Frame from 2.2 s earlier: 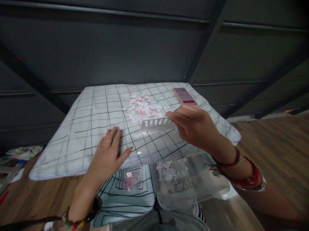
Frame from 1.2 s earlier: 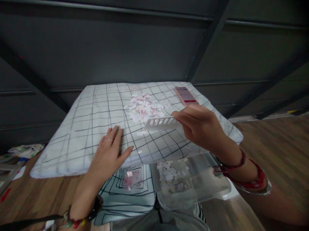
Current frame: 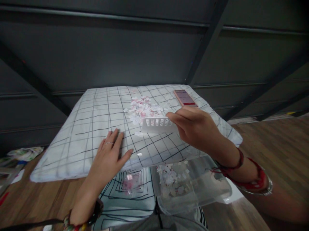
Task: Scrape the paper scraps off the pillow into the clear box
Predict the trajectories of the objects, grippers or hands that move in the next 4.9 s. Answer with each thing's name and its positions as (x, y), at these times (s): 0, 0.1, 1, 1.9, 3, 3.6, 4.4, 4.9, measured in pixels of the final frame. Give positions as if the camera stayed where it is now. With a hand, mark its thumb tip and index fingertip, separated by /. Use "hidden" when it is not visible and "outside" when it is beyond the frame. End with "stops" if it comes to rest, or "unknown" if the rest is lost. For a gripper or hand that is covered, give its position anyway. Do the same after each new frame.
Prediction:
translucent slotted plastic scraper: (159, 124) (158, 126) (160, 124) (159, 121) (155, 138) (152, 132) (173, 136) (185, 147)
right hand: (179, 119)/(167, 119) (178, 120)/(166, 120) (178, 120)/(166, 118) (177, 118)/(166, 116) (174, 129)/(164, 132) (173, 126)/(162, 128) (187, 120)/(180, 128) (206, 130)/(195, 135)

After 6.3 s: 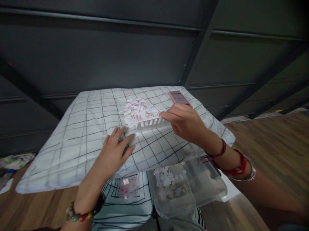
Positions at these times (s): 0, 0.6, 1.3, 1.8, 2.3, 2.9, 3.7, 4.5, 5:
translucent slotted plastic scraper: (153, 123) (150, 124) (153, 133) (147, 127) (148, 126) (152, 128) (148, 153) (167, 122) (176, 122)
left hand: (133, 146)/(133, 136) (132, 146)/(135, 138) (132, 146)/(135, 139) (132, 147)/(134, 141) (133, 143)/(130, 133) (129, 151)/(118, 127) (115, 159)/(106, 140) (143, 145)/(134, 131) (142, 145)/(137, 131)
right hand: (171, 117)/(160, 118) (168, 115)/(159, 119) (168, 132)/(162, 133) (165, 122)/(158, 124) (167, 118)/(158, 122) (172, 124)/(162, 125) (177, 147)/(162, 146) (188, 118)/(178, 120) (197, 120)/(186, 121)

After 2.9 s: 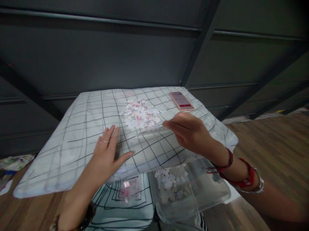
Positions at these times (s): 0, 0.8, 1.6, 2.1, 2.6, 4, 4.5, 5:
translucent slotted plastic scraper: (154, 130) (151, 156) (169, 124) (179, 124) (180, 134) (175, 120) (175, 127) (175, 115)
left hand: (130, 153)/(119, 128) (116, 161)/(107, 142) (144, 147)/(135, 132) (143, 147)/(138, 132) (146, 151)/(151, 142) (128, 150)/(121, 135) (124, 144)/(119, 132) (136, 136)/(130, 120)
right hand: (175, 125)/(164, 127) (180, 150)/(164, 149) (191, 120)/(181, 122) (200, 122)/(188, 122) (211, 129)/(195, 130) (195, 122)/(186, 120) (193, 133)/(184, 131) (191, 110)/(183, 110)

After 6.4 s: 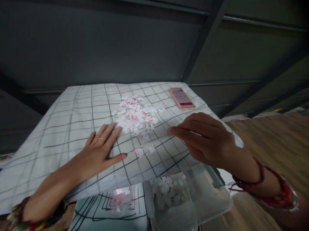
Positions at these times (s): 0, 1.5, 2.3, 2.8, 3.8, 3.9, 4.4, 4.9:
translucent slotted plastic scraper: (159, 140) (177, 126) (164, 136) (142, 147) (146, 129) (145, 130) (147, 136) (154, 139)
left hand: (125, 156)/(119, 129) (121, 162)/(113, 136) (120, 160)/(113, 138) (119, 161)/(112, 138) (116, 160)/(118, 147) (117, 161)/(117, 145) (116, 161)/(119, 147) (114, 159)/(112, 139)
right hand: (181, 134)/(171, 134) (195, 130)/(187, 125) (184, 135)/(176, 133) (171, 143)/(156, 139) (165, 122)/(156, 125) (166, 123)/(156, 125) (167, 126)/(155, 127) (175, 133)/(164, 129)

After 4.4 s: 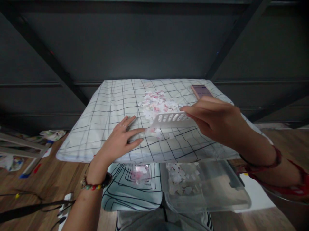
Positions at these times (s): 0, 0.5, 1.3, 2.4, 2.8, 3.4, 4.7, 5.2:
translucent slotted plastic scraper: (172, 120) (180, 122) (187, 135) (189, 159) (191, 157) (200, 147) (218, 147) (202, 129)
left hand: (141, 140)/(143, 130) (140, 138)/(138, 123) (142, 141)/(143, 126) (144, 147)/(150, 132) (139, 147)/(145, 130) stops
right hand: (192, 112)/(180, 113) (200, 118)/(190, 114) (219, 133)/(202, 133) (224, 163)/(206, 160) (231, 167)/(207, 164) (237, 150)/(218, 145) (254, 140)/(240, 140) (236, 128)/(222, 129)

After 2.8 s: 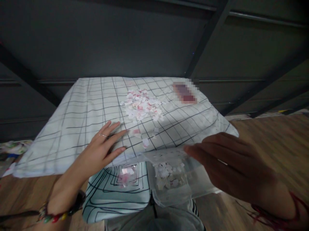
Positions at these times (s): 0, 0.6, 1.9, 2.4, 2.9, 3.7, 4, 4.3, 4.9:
translucent slotted plastic scraper: (169, 154) (178, 143) (192, 141) (179, 125) (184, 137) (175, 124) (177, 123) (171, 128) (162, 137)
left hand: (122, 150)/(127, 132) (122, 150)/(126, 131) (123, 150)/(126, 132) (122, 150)/(126, 131) (124, 149)/(128, 131) (132, 151)/(131, 129) stops
right hand: (202, 158)/(183, 159) (207, 142)/(191, 139) (219, 132)/(209, 132) (207, 122)/(195, 124) (215, 131)/(201, 134) (207, 119)/(193, 122) (206, 120)/(194, 120) (200, 126)/(187, 128) (190, 136)/(176, 138)

